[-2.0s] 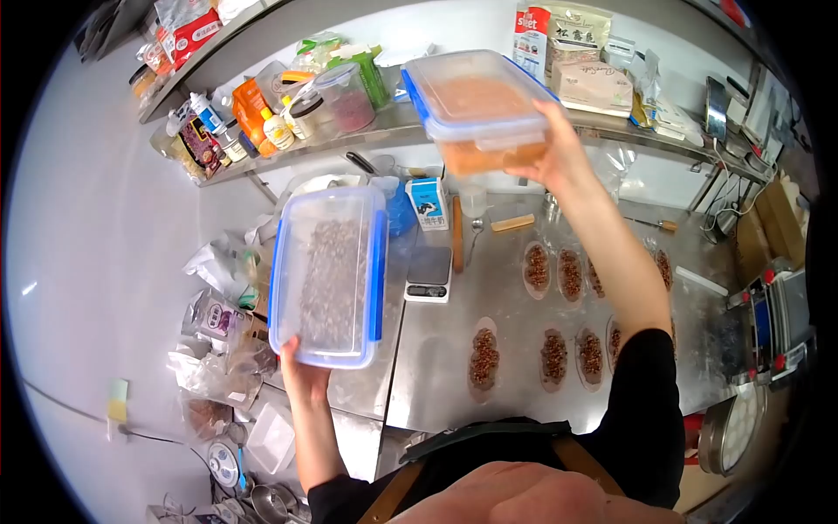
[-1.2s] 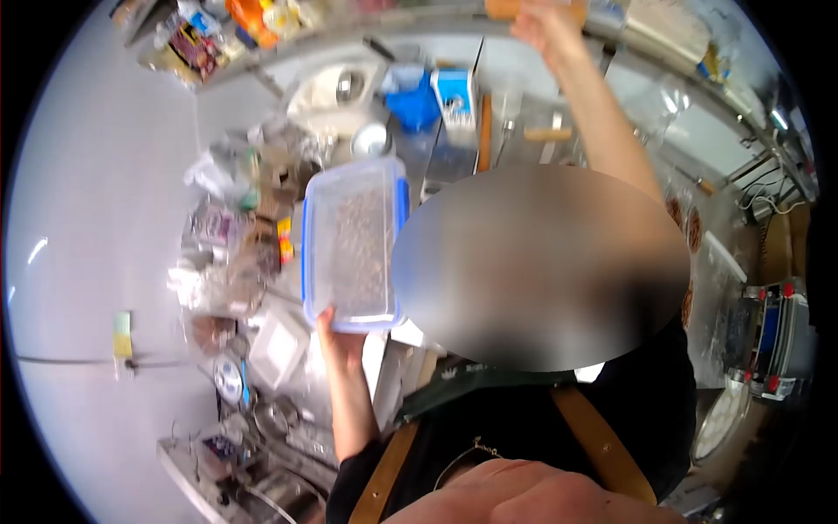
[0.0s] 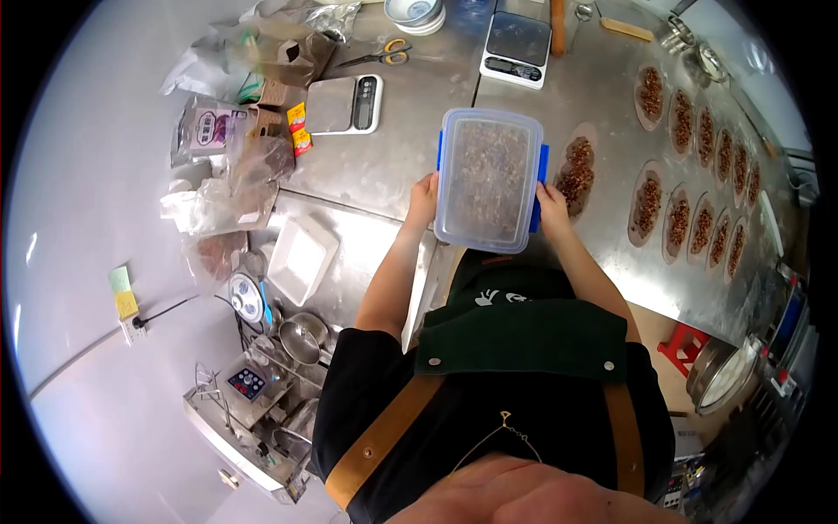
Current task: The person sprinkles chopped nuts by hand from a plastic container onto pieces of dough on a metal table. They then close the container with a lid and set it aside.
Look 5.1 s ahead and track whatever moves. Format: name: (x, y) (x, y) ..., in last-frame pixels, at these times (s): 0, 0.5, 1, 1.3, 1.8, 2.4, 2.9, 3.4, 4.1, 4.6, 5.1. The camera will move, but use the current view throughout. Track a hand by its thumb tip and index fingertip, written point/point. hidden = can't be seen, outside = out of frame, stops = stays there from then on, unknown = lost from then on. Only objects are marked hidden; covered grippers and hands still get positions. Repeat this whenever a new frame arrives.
clear plastic nut container with blue clips: (490, 181) (493, 180) (489, 181) (489, 181) (493, 188) (550, 202) (590, 198) (563, 177) stops
clear lid with blue rim: (490, 179) (493, 178) (298, 179) (366, 197) (370, 188) stops
left hand: (435, 170)/(442, 178) (459, 180)/(439, 163) (315, 223)/(304, 222) (370, 231)/(373, 222) (447, 214)/(446, 202) (498, 246)/(496, 231) (541, 243)/(535, 230) (521, 236)/(515, 228) stops
right hand: (537, 180)/(530, 180) (520, 191)/(537, 176) (495, 189)/(494, 167) (477, 199)/(471, 162) (489, 205)/(484, 192) (566, 208)/(564, 203) (665, 145)/(656, 135) (653, 81)/(650, 73) (654, 92)/(649, 80) (662, 91)/(658, 80) (642, 90)/(641, 88)

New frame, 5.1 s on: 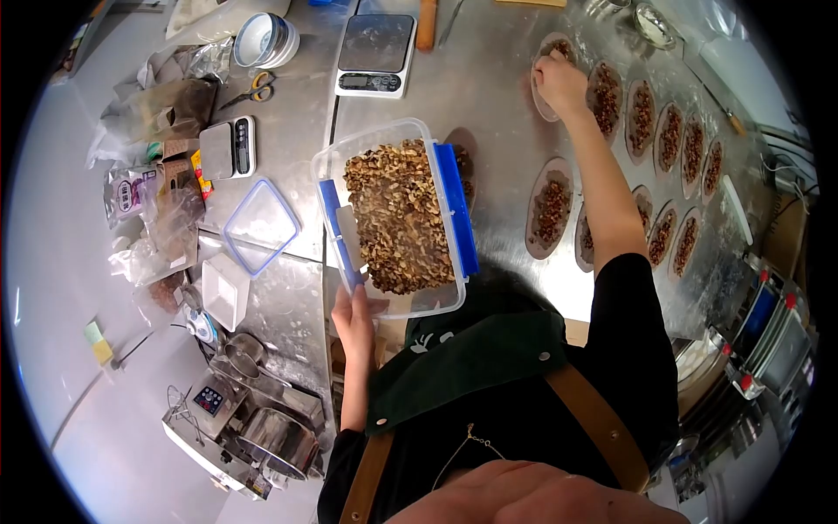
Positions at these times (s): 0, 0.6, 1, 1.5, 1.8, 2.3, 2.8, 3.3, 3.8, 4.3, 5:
clear plastic nut container with blue clips: (394, 217) (399, 214) (402, 212) (404, 212) (407, 211) (430, 201) (514, 242) (516, 226) (492, 228) stops
left hand: (360, 286)/(362, 275) (361, 284)/(364, 272) (362, 281)/(367, 270) (364, 281)/(366, 268) (364, 281)/(367, 268) (380, 266)/(381, 254) (449, 285)/(448, 264) (454, 274)/(454, 255) (433, 285)/(431, 267) (430, 284)/(428, 266) (430, 282)/(430, 275)
right hand: (541, 72)/(542, 70) (591, 83)/(591, 80) (581, 75)/(584, 70) (585, 92)/(583, 86) (579, 102)/(579, 97) (555, 141)/(549, 132) (505, 262)/(499, 255) (603, 192)/(597, 175) (610, 86)/(610, 78) (605, 86)/(606, 77) (617, 108)/(613, 95)

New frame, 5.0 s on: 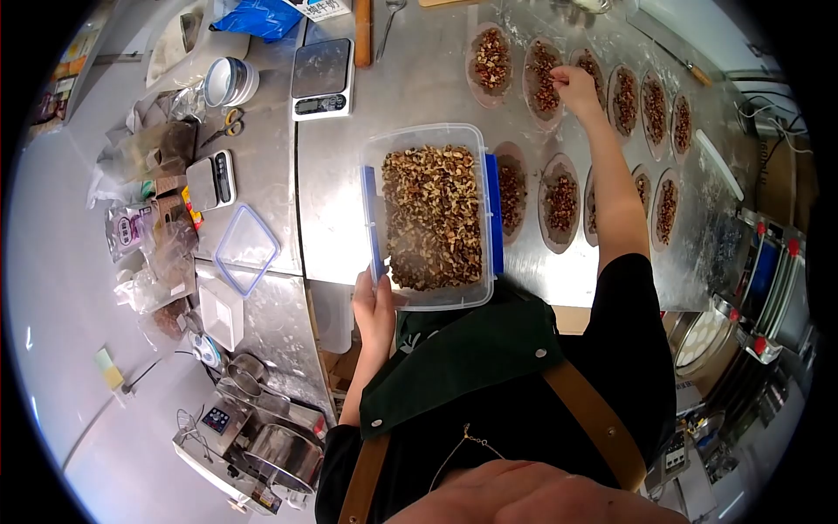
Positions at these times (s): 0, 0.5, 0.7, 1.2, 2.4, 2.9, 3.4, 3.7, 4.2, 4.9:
clear plastic nut container with blue clips: (432, 216) (431, 218) (428, 217) (429, 213) (447, 202) (462, 211) (457, 204) (448, 205) stops
left hand: (383, 276)/(385, 270) (381, 277)/(383, 265) (381, 279)/(384, 267) (381, 275)/(383, 263) (397, 259)/(396, 247) (408, 269)/(406, 247) (405, 261)/(404, 241) (398, 265)/(397, 248) stops
right hand: (558, 82)/(552, 70) (540, 68)/(534, 62) (533, 68)/(528, 64) (555, 56)/(550, 49) (460, 198)/(455, 192) (462, 200)/(456, 193) (545, 97)/(542, 86) (561, 67)/(559, 58) (562, 66)/(560, 56) (560, 89)/(558, 78)

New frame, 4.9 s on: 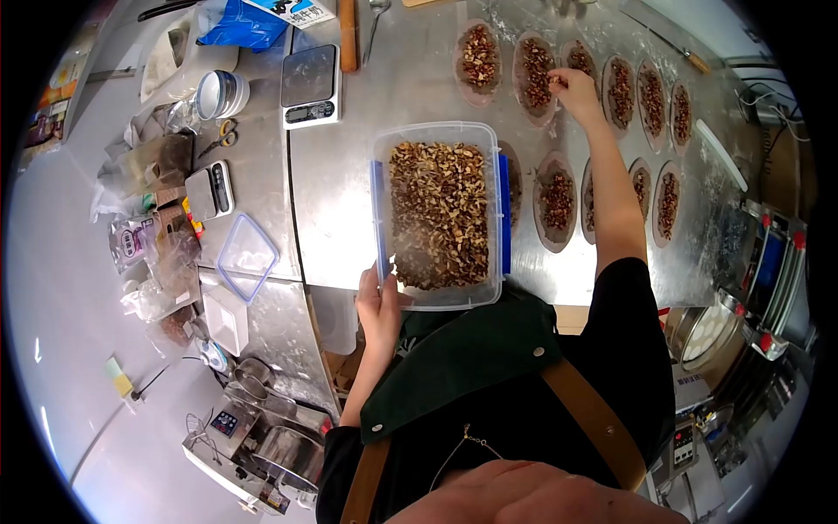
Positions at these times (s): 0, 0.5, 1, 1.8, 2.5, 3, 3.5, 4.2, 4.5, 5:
clear plastic nut container with blue clips: (440, 215) (441, 216) (448, 216) (514, 242) (541, 194) (499, 197) (498, 200) (502, 202) stops
left hand: (389, 277)/(388, 260) (392, 275)/(391, 264) (400, 278)/(396, 256) (444, 280)/(444, 256) (483, 246)/(480, 223) (452, 264)/(446, 238) (449, 263)/(444, 239) (453, 266)/(447, 240) stops
right hand: (551, 83)/(549, 72) (551, 94)/(546, 82) (474, 201)/(472, 202) (500, 229)/(498, 223) (606, 112)/(599, 98) (584, 65)/(581, 57) (586, 69)/(580, 57) (590, 84)/(581, 69) (594, 86)/(582, 70) (597, 93)/(587, 86)

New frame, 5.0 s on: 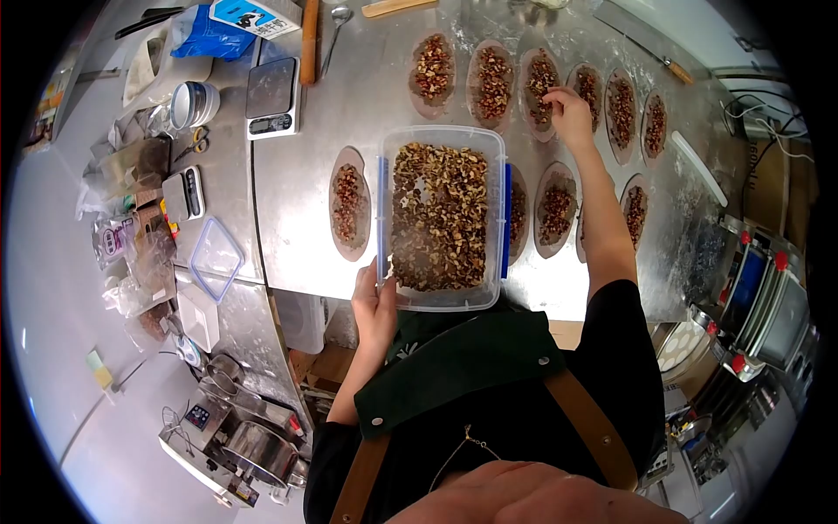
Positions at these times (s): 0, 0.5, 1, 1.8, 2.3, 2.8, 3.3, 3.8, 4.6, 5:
clear plastic nut container with blue clips: (443, 217) (444, 213) (473, 233) (481, 219) (472, 217) (473, 219) (474, 220) (471, 221) stops
left hand: (390, 280)/(385, 255) (390, 278)/(384, 252) (412, 286)/(409, 260) (422, 275)/(418, 248) (414, 274)/(408, 248) (415, 278)/(409, 250) stops
right hand: (556, 103)/(547, 95) (565, 84)/(560, 79) (472, 251)/(464, 240) (596, 102)/(597, 96) (585, 89)/(594, 83) (594, 103)/(592, 99) (596, 118)/(596, 110) (573, 101)/(570, 97) (576, 83)/(575, 78) (599, 86)/(603, 83)

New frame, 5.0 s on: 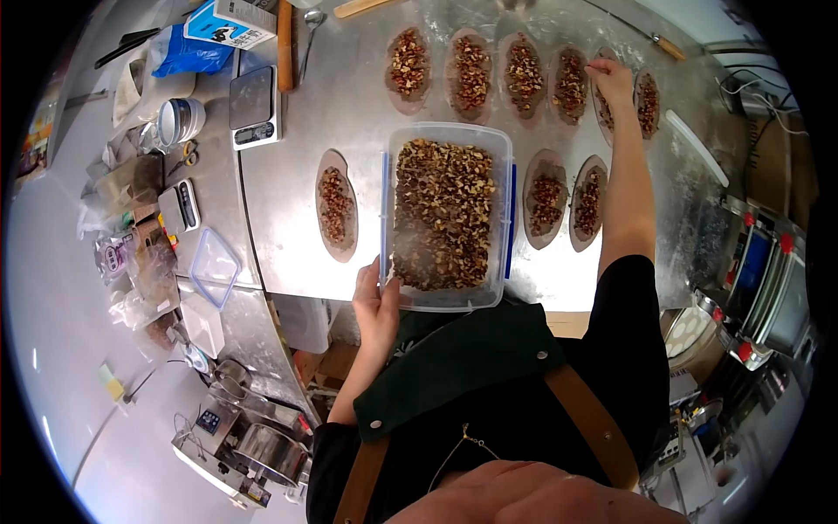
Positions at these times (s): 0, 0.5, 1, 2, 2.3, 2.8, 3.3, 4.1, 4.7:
clear plastic nut container with blue clips: (446, 216) (452, 218) (454, 218) (457, 219) (455, 221) (457, 234) (496, 271) (579, 256) (546, 250)
left hand: (394, 281)/(386, 253) (397, 281)/(390, 253) (397, 282)/(391, 254) (397, 282)/(392, 255) (400, 283)/(394, 256) (406, 303)/(398, 276) (432, 316)/(430, 290) (520, 302)/(519, 275) (502, 314)/(493, 289)
right hand: (584, 67)/(589, 64) (584, 66)/(587, 66) (587, 65)/(588, 58) (563, 101)/(562, 96) (569, 105)/(572, 100) (576, 111)/(583, 107) (483, 277)/(481, 266) (596, 266)/(593, 253) (619, 85)/(616, 75)

